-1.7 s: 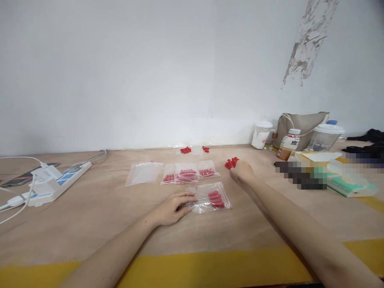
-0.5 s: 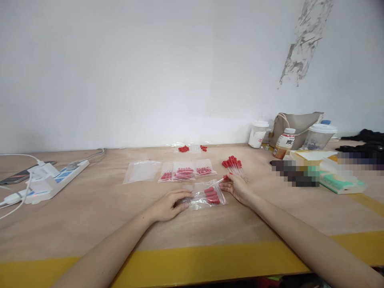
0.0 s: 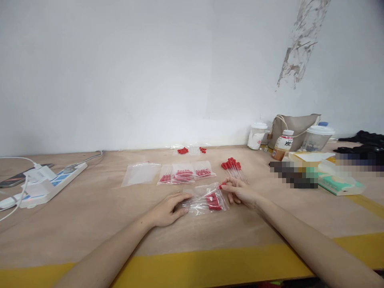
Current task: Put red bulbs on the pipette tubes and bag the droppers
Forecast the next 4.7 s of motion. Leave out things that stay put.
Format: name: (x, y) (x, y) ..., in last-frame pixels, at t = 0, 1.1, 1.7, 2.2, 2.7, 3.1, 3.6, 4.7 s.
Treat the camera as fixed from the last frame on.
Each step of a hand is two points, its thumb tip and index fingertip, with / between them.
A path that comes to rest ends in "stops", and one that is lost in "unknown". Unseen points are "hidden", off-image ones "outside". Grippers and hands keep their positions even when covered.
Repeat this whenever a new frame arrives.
clear zip bag: (205, 199) (207, 199) (207, 201) (229, 165) (208, 168) stops
clear zip bag: (144, 174) (144, 174) (144, 174) (144, 174) (144, 174) (144, 173) (166, 172) (209, 204)
dropper with red bulb: (211, 191) (206, 194) (205, 196) (228, 162) hidden hidden hidden hidden
left hand: (187, 210)/(195, 196) (187, 208)/(195, 200) (188, 209)/(196, 200) (182, 205)/(189, 197) (174, 191)/(176, 191) (151, 179)/(151, 179) (170, 183)/(175, 176) (194, 214)/(202, 203)
right hand: (222, 186)/(223, 185) (214, 191)/(216, 191) (214, 194)/(220, 197) (237, 162)/(233, 160) unknown

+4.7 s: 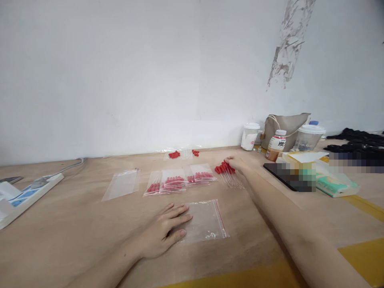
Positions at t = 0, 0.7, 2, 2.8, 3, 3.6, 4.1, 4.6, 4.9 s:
dropper with red bulb: (230, 170) (236, 182) (211, 209) (202, 208) (198, 211) stops
dropper with red bulb: hidden hidden hidden hidden hidden (232, 174) (229, 171) (231, 189) (219, 199)
left hand: (183, 233)/(194, 217) (182, 227)/(192, 213) (185, 231)/(192, 211) (184, 231)/(193, 210) (186, 231)/(195, 210) (180, 231)/(188, 213) (181, 230)/(190, 217) unknown
right hand: (224, 161)/(225, 164) (246, 167)/(244, 168) (225, 212)/(223, 205) (218, 210)/(215, 204) (212, 210)/(210, 209) (227, 173)/(229, 171) (224, 167)/(227, 161) (229, 183)/(236, 174) (226, 191)/(228, 189)

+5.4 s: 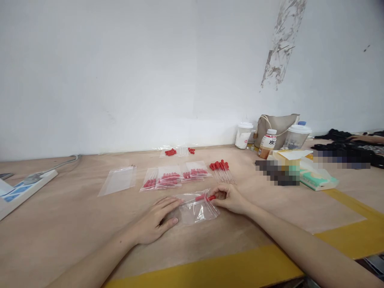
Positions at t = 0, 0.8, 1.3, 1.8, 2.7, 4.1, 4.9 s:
dropper with red bulb: (202, 202) (200, 201) (199, 204) (196, 206) (193, 202) stops
dropper with red bulb: hidden hidden hidden hidden (226, 170) (206, 198) (198, 202)
right hand: (212, 201)/(211, 198) (209, 196)/(207, 202) (207, 199)/(210, 202) (212, 193)/(216, 192) (224, 167)/(225, 166) (216, 197)/(215, 193) (206, 201)/(207, 200)

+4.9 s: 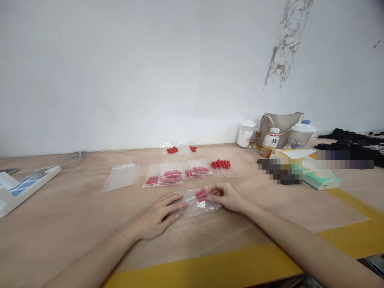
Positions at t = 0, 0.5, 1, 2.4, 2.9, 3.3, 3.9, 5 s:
dropper with red bulb: hidden (229, 170) hidden (210, 197) (207, 200) (201, 201) (199, 204) (196, 202)
right hand: (208, 199)/(209, 197) (225, 169)/(229, 171) unknown

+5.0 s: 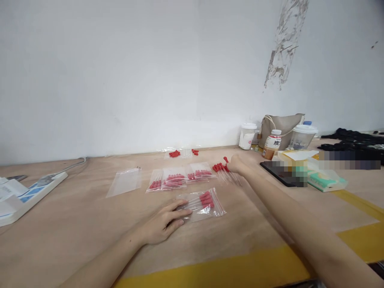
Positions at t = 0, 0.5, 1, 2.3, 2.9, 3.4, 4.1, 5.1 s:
clear zip bag: (202, 205) (201, 204) (198, 203) (199, 203) (199, 206) (205, 207) (182, 176) (182, 176)
clear zip bag: (125, 182) (125, 182) (125, 182) (125, 182) (125, 182) (125, 182) (121, 188) (198, 208)
dropper with red bulb: (229, 168) (228, 189) (211, 201) (202, 206) (200, 210) (206, 213) hidden hidden
left hand: (182, 222)/(192, 213) (182, 220)/(192, 211) (183, 219)/(191, 205) (183, 221)/(191, 207) (181, 218)/(191, 208) (177, 211)/(186, 198) (137, 197)/(135, 190) (181, 219)/(189, 210)
right hand: (226, 167)/(229, 160) (227, 187)/(231, 174) (221, 198)/(221, 194) (215, 201)/(220, 200) (213, 200)/(217, 195) (216, 196)/(215, 196) (191, 172)/(190, 170) (220, 170)/(225, 165)

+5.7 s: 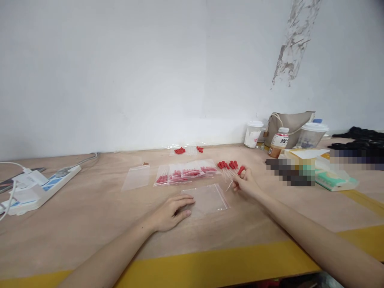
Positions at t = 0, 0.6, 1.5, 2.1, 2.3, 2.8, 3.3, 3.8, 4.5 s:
dropper with red bulb: (235, 179) (221, 195) (211, 198) (207, 203) stops
dropper with red bulb: hidden hidden hidden hidden (230, 170) (231, 166) (229, 183) (223, 193) (212, 198)
right hand: (232, 177)/(238, 166) (228, 184)/(232, 184) (220, 199)/(219, 198) (226, 176)/(231, 178) (223, 170)/(226, 170) (227, 166)/(231, 155) (229, 177)/(235, 174) (229, 186)/(231, 186) (222, 196)/(225, 194)

